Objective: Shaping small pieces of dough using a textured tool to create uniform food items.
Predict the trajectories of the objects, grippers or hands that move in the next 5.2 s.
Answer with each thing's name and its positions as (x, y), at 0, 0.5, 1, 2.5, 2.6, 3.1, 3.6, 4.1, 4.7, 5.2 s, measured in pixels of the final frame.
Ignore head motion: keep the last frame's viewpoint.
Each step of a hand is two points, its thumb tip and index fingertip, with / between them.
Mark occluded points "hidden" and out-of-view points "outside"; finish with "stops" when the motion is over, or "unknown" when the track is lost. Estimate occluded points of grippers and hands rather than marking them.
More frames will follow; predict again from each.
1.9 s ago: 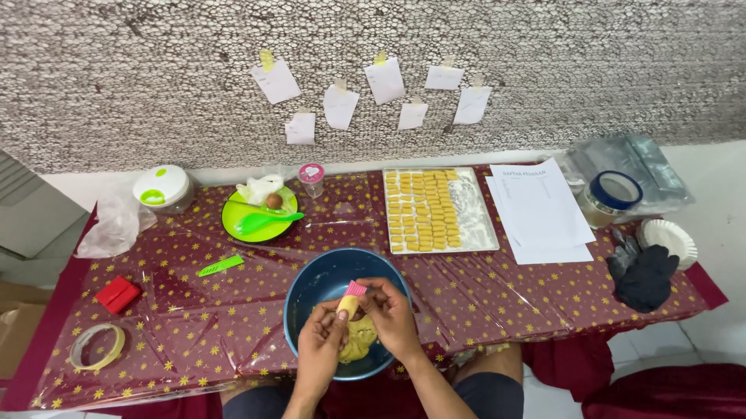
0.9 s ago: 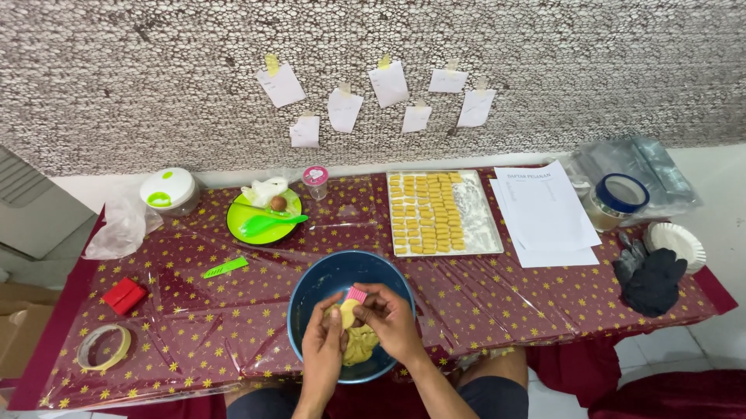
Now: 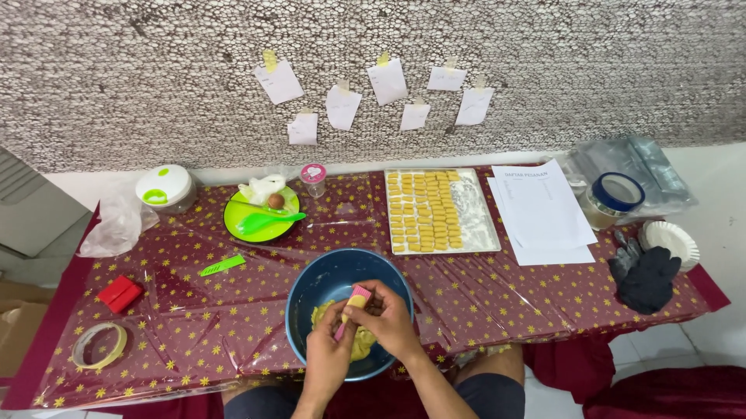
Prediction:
left hand: (354, 320)/(354, 299) (352, 313)/(357, 303) (347, 313)/(353, 302) (356, 318)/(357, 301) (351, 313)/(358, 302) (354, 316)/(359, 305) (351, 315)/(356, 304) (345, 310)/(357, 307) (360, 318)/(362, 310) (357, 316)/(363, 312)
right hand: (346, 311)/(351, 292) (353, 303)/(350, 296) (358, 300)/(354, 288) (357, 300)/(351, 300) (358, 299)/(349, 295) (356, 298)/(355, 307) (358, 298)/(355, 304) (358, 296)/(355, 305) (361, 295)/(366, 310) (360, 296)/(364, 307)

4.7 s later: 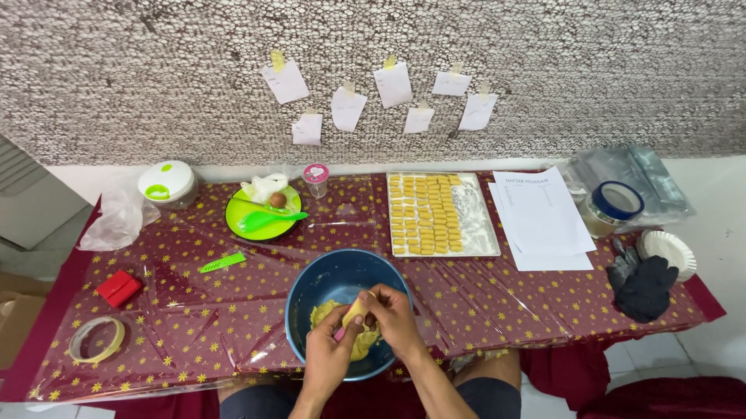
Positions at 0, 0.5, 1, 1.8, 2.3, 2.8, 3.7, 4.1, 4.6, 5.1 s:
pink ridged shaping paddle: (353, 313) (352, 312) (355, 312) (332, 295) (350, 301) (349, 301) (350, 302) (360, 301) stops
small piece of yellow dough: (354, 310) (354, 308) (357, 309) (332, 293) (350, 300) (350, 300) (351, 299) (361, 296) stops
left hand: (361, 318)/(363, 309) (358, 315)/(363, 312) (358, 318)/(362, 311) (319, 301)/(339, 311) (337, 305)/(343, 325) (337, 306)/(348, 317) (341, 317)/(358, 311) (346, 325)/(353, 293) stops
right hand: (362, 295)/(366, 310) (360, 295)/(364, 307) (364, 295)/(368, 307) (350, 310)/(350, 313) (357, 299)/(354, 308) (348, 306)/(355, 312) (355, 302)/(355, 278) (354, 302)/(357, 284) (342, 317)/(352, 276) (347, 310)/(355, 278)

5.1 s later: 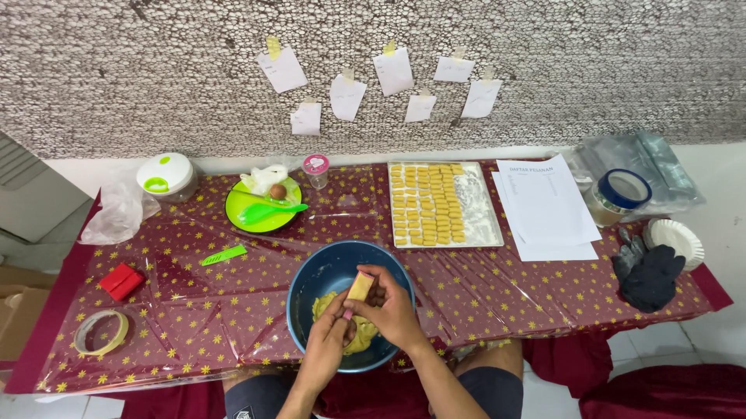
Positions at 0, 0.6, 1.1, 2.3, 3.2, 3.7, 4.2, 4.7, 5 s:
right hand: (348, 304)/(355, 271) (350, 303)/(356, 274) (352, 299)/(360, 272) (362, 290)/(370, 265) (362, 288)/(367, 266) (367, 285)/(373, 263) stops

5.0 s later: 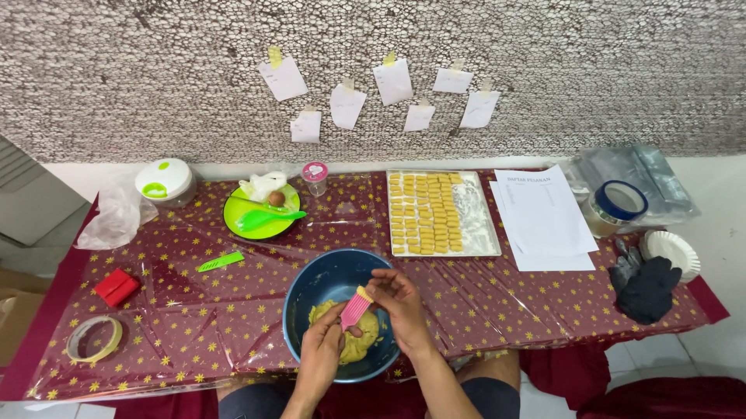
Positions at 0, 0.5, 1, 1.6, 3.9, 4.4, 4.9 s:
pink ridged shaping paddle: (356, 307) (358, 304) (329, 293) (325, 295) hidden hidden (330, 315)
small piece of yellow dough: (365, 294) (369, 290) (358, 293) (344, 283) hidden hidden hidden
left hand: (341, 328)/(354, 301) (340, 327)/(355, 300) (321, 322)/(325, 296) (319, 322)/(322, 295) unknown
right hand: (368, 289)/(371, 275) (373, 283)/(371, 279) (374, 274)/(370, 269) (341, 292)/(339, 280) (457, 190)/(455, 186) (457, 193)/(454, 186) (433, 203)/(432, 190)

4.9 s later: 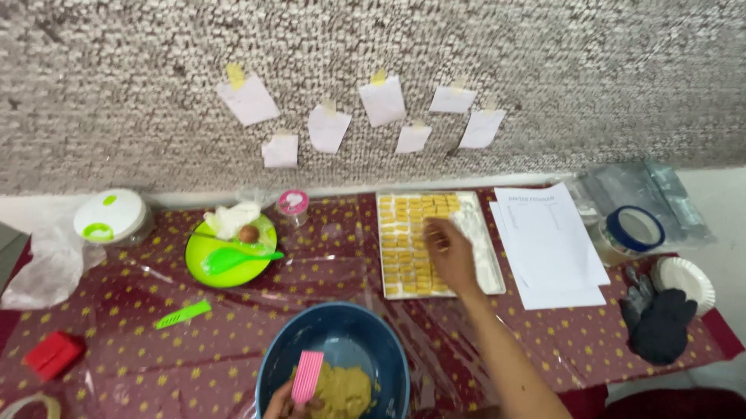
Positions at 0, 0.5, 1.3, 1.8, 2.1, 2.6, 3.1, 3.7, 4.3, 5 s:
pink ridged shaping paddle: (308, 376) (299, 357) (299, 347) (313, 348) (318, 348) (324, 353) (325, 357) (309, 351) (306, 355) (302, 361)
small piece of yellow dough: hidden hidden (333, 389) (335, 377) (334, 377) (340, 375) (341, 373) (338, 372) (336, 377) (342, 388)
left hand: (303, 407)/(299, 376) (290, 387)/(294, 362) (290, 378)/(295, 351) (317, 400)/(329, 369) (327, 388)/(329, 383) (333, 387)/(335, 378) (331, 389)/(323, 402) (323, 379)/(334, 363) (325, 379)/(321, 379) (326, 395)/(325, 396)
right hand: (426, 241)/(425, 227) (357, 389)/(352, 385) (332, 399)/(331, 391) (333, 381)/(329, 378) (334, 388)/(330, 376) (332, 382)/(327, 376) (336, 382)/(332, 381) (336, 379)/(328, 369) (325, 391)/(323, 379) (334, 397)/(334, 397)

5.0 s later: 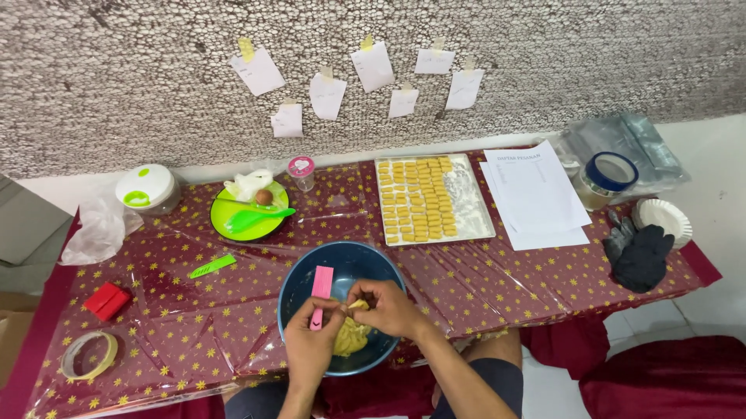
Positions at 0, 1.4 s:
small piece of yellow dough: (357, 305) (334, 317)
left hand: (343, 310)/(342, 311) (326, 286)/(333, 292)
right hand: (350, 313)/(350, 312) (327, 328)/(326, 322)

